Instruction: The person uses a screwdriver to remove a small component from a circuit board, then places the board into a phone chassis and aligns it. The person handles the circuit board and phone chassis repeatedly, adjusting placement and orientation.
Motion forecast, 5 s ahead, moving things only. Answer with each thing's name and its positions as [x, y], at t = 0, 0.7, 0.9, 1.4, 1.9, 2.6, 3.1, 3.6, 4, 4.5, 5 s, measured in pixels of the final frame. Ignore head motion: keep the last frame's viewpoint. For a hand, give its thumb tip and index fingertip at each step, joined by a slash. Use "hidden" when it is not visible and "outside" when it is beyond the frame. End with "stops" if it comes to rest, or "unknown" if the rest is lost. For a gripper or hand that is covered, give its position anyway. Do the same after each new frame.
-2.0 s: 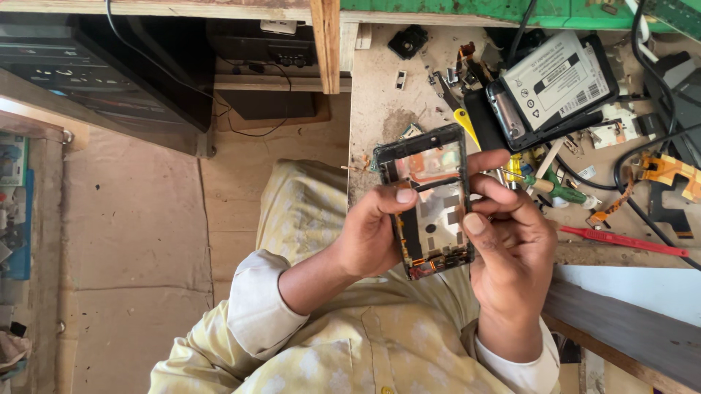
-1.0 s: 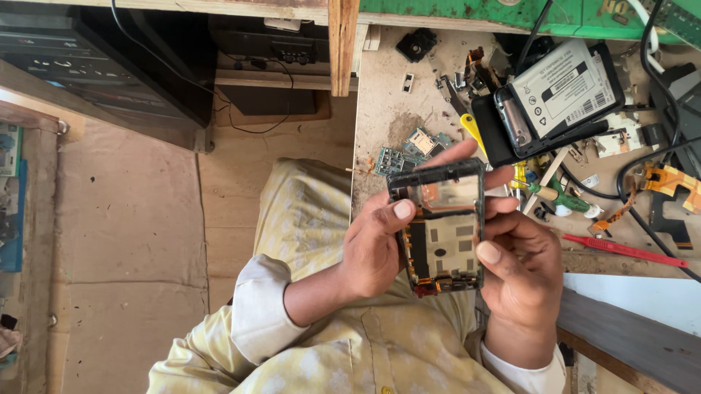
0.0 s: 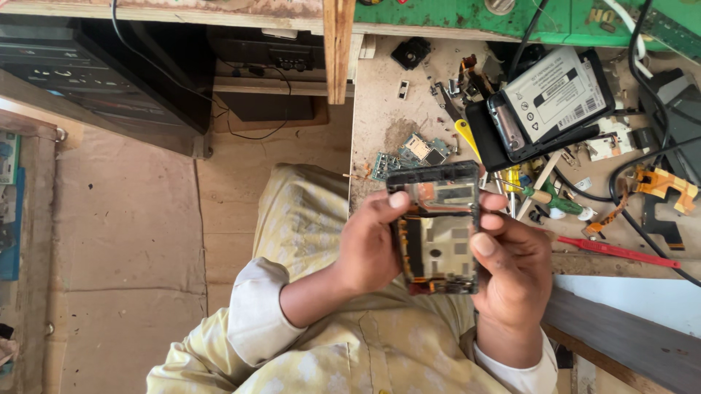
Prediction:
black phone chassis: [436, 228] [317, 230] [337, 245] [320, 260] [297, 267] [295, 267] [346, 260] [358, 261] [360, 263] [370, 268] [372, 276]
green circuit board: [390, 166] [390, 166] [376, 171] [388, 176] [284, 223] [126, 287] [280, 247] [300, 246] [461, 196] [387, 229] [346, 237]
left hand: [409, 189]/[463, 185] [261, 204]/[332, 149] [284, 208]/[364, 159] [272, 212]/[360, 179] [249, 219]/[329, 192] [246, 226]/[318, 194] [315, 219]/[378, 202] [328, 215]/[404, 193] [325, 215]/[406, 197] [347, 213]/[414, 202] [359, 258]/[415, 231]
right hand: [482, 244]/[477, 224] [412, 194]/[423, 160] [408, 192]/[415, 156] [443, 181]/[465, 169] [391, 218]/[386, 181] [324, 244]/[327, 227] [383, 246]/[382, 228] [398, 256]/[427, 187] [552, 206]/[471, 177] [436, 246]/[462, 189] [433, 221]/[449, 211]

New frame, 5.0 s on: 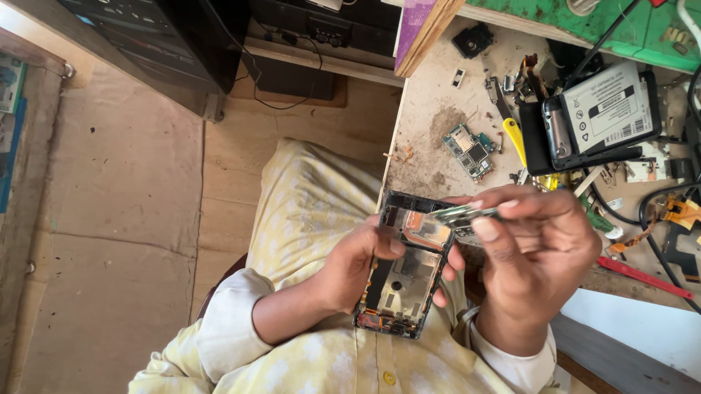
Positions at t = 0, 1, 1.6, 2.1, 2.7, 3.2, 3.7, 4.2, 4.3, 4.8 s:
green circuit board: [469, 217] [408, 224] [406, 221] [409, 225] [411, 230] [412, 229] [408, 228] [408, 234] [409, 234] [412, 239]
left hand: [396, 245]/[455, 226] [406, 253]/[437, 210] [397, 254]/[433, 175] [408, 254]/[438, 182] [406, 261]/[442, 186] [408, 262]/[443, 186] [408, 254]/[439, 183] [399, 271]/[439, 188] [401, 273]/[442, 189] [416, 271]/[448, 195]
right hand: [487, 217]/[506, 210] [410, 231]/[421, 206] [410, 242]/[435, 204] [412, 240]/[436, 211] [418, 244]/[438, 216] [422, 244]/[437, 217] [421, 243]/[431, 210] [412, 256]/[419, 220] [410, 256]/[419, 220] [421, 264]/[422, 226]

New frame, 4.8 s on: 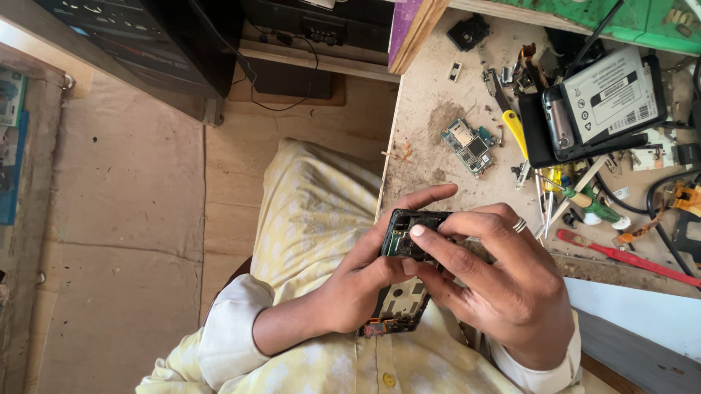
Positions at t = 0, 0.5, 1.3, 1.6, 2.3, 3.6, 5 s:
black phone chassis: [403, 276] [409, 280] [408, 271] [406, 271] [408, 271] [407, 273] [456, 232]
green circuit board: [409, 239] [414, 243] [415, 235] [418, 233] [416, 234] [419, 237] [470, 191]
left hand: [413, 271]/[445, 192] [412, 275]/[450, 198] [403, 266]/[446, 194] [405, 263]/[447, 190] [407, 262]/[441, 194] [395, 259]/[435, 177] [437, 228]/[491, 135]
right hand: [419, 263]/[417, 225] [426, 269]/[418, 226] [411, 261]/[421, 217] [409, 254]/[441, 214] [420, 256]/[430, 221] [432, 258]/[446, 210] [475, 218]/[502, 180]

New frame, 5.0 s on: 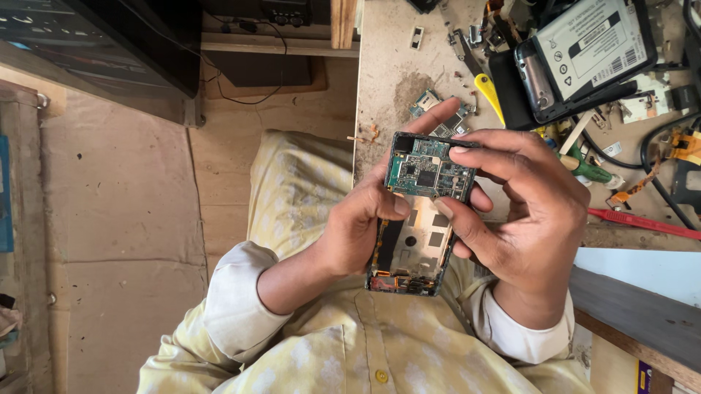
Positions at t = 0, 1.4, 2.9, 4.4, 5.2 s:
green circuit board: [430, 170] [435, 169] [439, 175] [440, 182] [432, 171]
left hand: [396, 213]/[450, 106] [403, 147]/[451, 158] [399, 172]/[472, 133] [409, 201]/[447, 115] [404, 171]/[455, 130]
right hand: [438, 198]/[461, 154] [411, 205]/[427, 196] [460, 208]/[489, 172] [472, 206]/[467, 150] [451, 198]/[461, 144]

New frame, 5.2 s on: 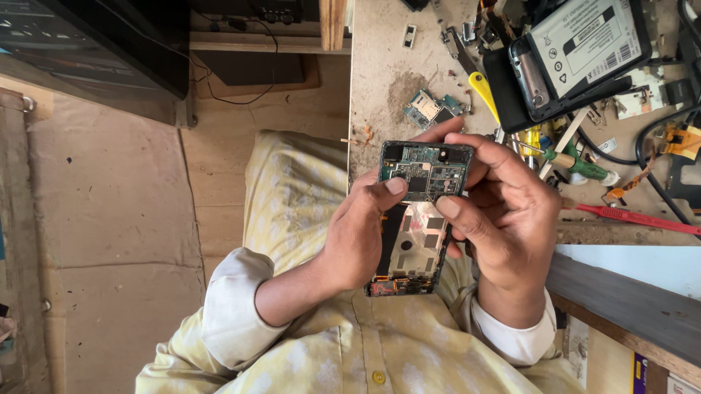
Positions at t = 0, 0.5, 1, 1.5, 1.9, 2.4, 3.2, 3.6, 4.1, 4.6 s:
black phone chassis: [416, 219] [417, 218] [414, 220] [420, 221] [422, 220] [439, 221] [466, 219] [481, 233] [492, 239] [498, 266]
green circuit board: [425, 173] [426, 172] [423, 173] [436, 177] [437, 176] [458, 180] [484, 198] [494, 228] [499, 242] hidden
left hand: [396, 174]/[447, 131] [401, 178]/[448, 123] [388, 167]/[442, 121] [398, 165]/[443, 126] [400, 165]/[447, 121] [422, 175]/[447, 156] [439, 232]/[449, 176] [435, 252]/[453, 206] [438, 264]/[461, 215] [435, 281]/[455, 247]
right hand: [445, 200]/[454, 144] [445, 193]/[456, 133] [446, 189]/[445, 135] [432, 208]/[449, 128] [421, 209]/[442, 144] [435, 202]/[455, 143] [464, 223]/[496, 166] [470, 247]/[480, 183] [461, 259]/[474, 204] [454, 272]/[484, 229]

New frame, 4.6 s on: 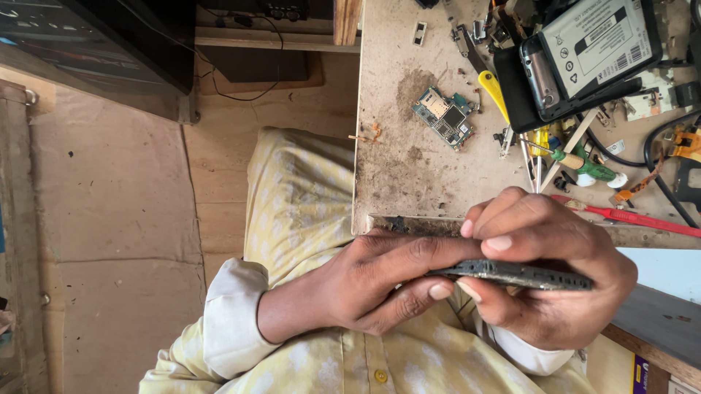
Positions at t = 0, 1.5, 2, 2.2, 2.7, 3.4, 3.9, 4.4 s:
black phone chassis: [513, 275] [502, 282] [500, 270] [503, 285] [505, 314] [500, 282] [488, 275] [501, 297]
left hand: [445, 288]/[467, 254] [429, 278]/[454, 252] [440, 278]/[456, 241] [439, 290]/[454, 257] [422, 293]/[464, 282] [419, 275]/[451, 261] [436, 287]/[464, 251] [437, 300]/[475, 265]
right hand: [466, 280]/[499, 237] [488, 292]/[508, 256] [459, 287]/[501, 236] [464, 301]/[503, 251] [478, 310]/[517, 279] [471, 304]/[520, 283] [440, 287]/[462, 306] [459, 294]/[525, 289]

